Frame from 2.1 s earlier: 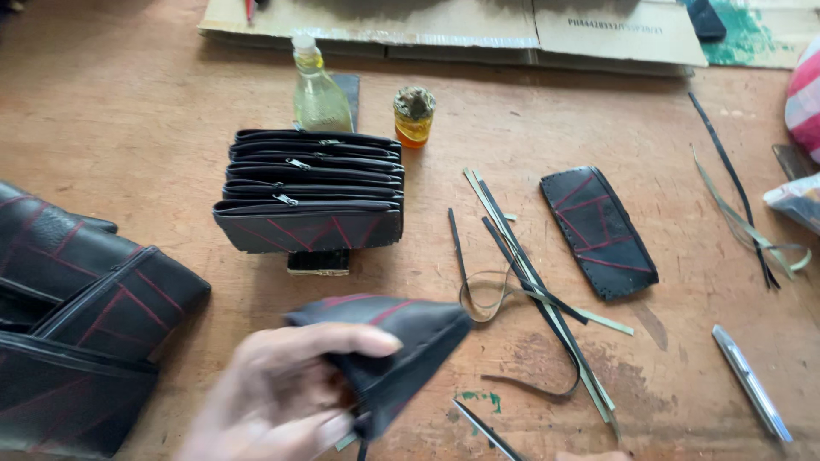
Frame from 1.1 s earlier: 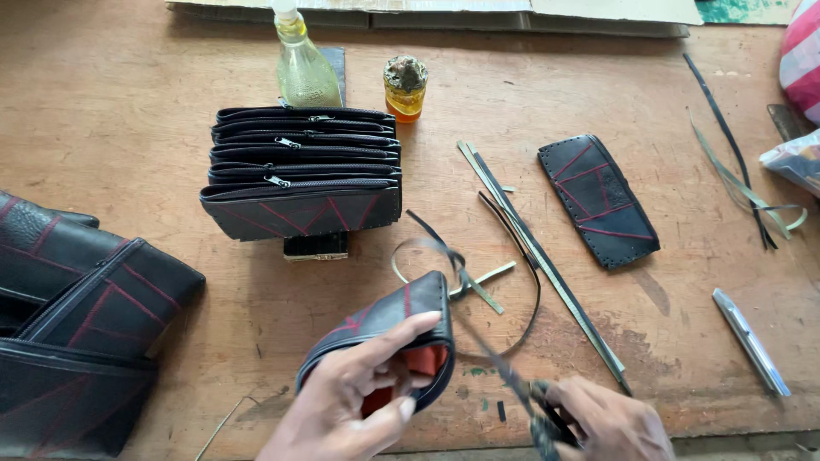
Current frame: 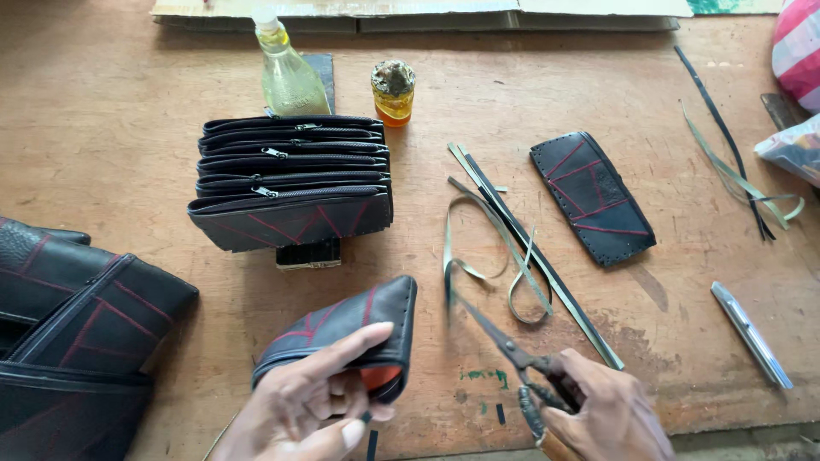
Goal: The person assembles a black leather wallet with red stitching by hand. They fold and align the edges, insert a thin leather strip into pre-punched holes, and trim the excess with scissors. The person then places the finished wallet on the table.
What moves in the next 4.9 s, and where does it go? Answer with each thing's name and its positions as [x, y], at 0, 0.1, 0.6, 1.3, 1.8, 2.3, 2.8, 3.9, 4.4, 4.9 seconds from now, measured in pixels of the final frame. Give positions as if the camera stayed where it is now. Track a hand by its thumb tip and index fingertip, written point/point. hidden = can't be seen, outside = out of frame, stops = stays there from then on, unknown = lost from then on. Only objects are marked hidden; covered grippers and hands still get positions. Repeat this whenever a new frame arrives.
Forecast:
black leather wallet with red stitching: [346, 336] [355, 331] [363, 340] [387, 336] [520, 306] [529, 360] [538, 374] [553, 351] [613, 287] [589, 365]
black-handled scissors: [523, 361] [527, 359] [571, 357] [474, 292] stops
curled thin leather strip: [484, 256] [482, 256] [498, 240] [491, 226] stops
left hand: [359, 426]/[380, 337] [383, 415]/[402, 327] [409, 415]/[427, 332] [383, 433]/[411, 350] [384, 376]/[386, 361] [400, 378]/[399, 356] [405, 390]/[408, 363] [377, 391]/[375, 372] [377, 394]/[371, 376] [385, 413]/[383, 380]
right hand: [546, 394]/[559, 371] [544, 390]/[558, 370] [556, 386]/[578, 366] [459, 374]/[448, 355] [492, 364]/[505, 345] [486, 381]/[482, 353] [508, 379]/[504, 346] [507, 367]/[504, 326] [635, 370]/[623, 339] [582, 401]/[569, 351]

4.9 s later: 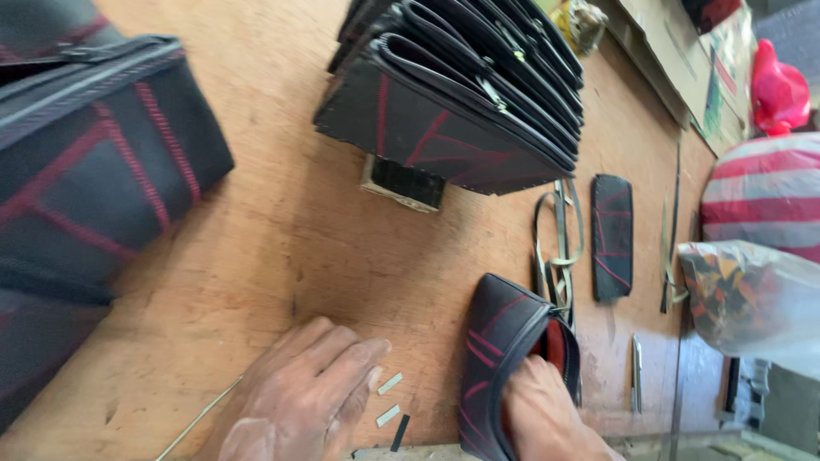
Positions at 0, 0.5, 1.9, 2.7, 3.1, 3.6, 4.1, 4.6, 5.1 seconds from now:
black leather wallet with red stitching: [510, 361] [510, 355] [531, 373] [530, 320] [499, 356] [453, 389] [523, 358] [521, 374] [496, 325]
left hand: [366, 380]/[380, 346] [371, 375]/[382, 344] [377, 391]/[389, 349] [355, 362]/[363, 336] [349, 358]/[358, 332] [354, 366]/[362, 338] stops
right hand: [495, 388]/[495, 344] [503, 371]/[504, 326] [540, 361]/[541, 319] [498, 337]/[513, 306] [448, 365]/[465, 338] [458, 368]/[469, 338] [476, 361]/[481, 334] [478, 368]/[477, 343] [479, 346]/[475, 322]

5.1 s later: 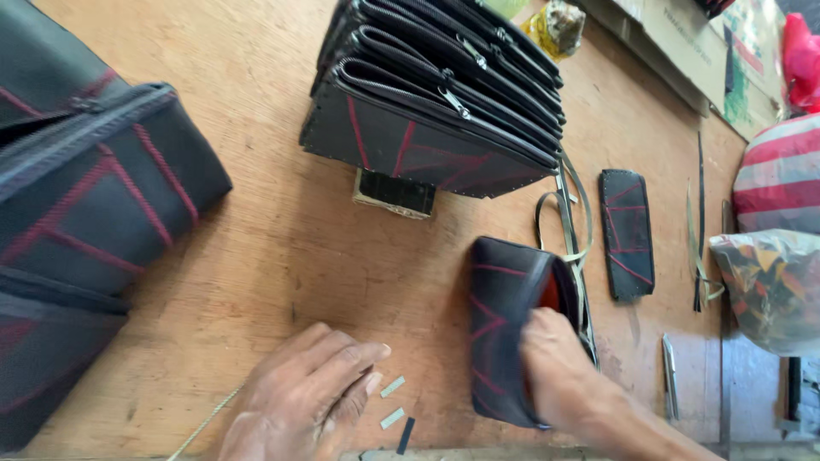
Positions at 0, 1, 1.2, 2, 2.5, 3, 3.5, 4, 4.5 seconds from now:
black leather wallet with red stitching: [512, 330] [462, 346] [458, 334] [422, 355] [408, 357] [421, 361] [444, 360] [414, 356] [429, 357]
left hand: [368, 376]/[372, 351] [476, 390]/[453, 300] [467, 379]/[443, 290] [377, 371]/[377, 292] [394, 355]/[397, 309] [389, 348]/[391, 313] [451, 358]/[434, 340] [396, 339]/[360, 286] [405, 368]/[386, 311]
right hand: [497, 353]/[491, 328] [476, 354]/[468, 320] [512, 340]/[503, 300] [463, 375]/[464, 295] [415, 363]/[425, 309] [446, 381]/[464, 285] [459, 357]/[447, 316] [425, 412]/[439, 294] [439, 382]/[430, 298]

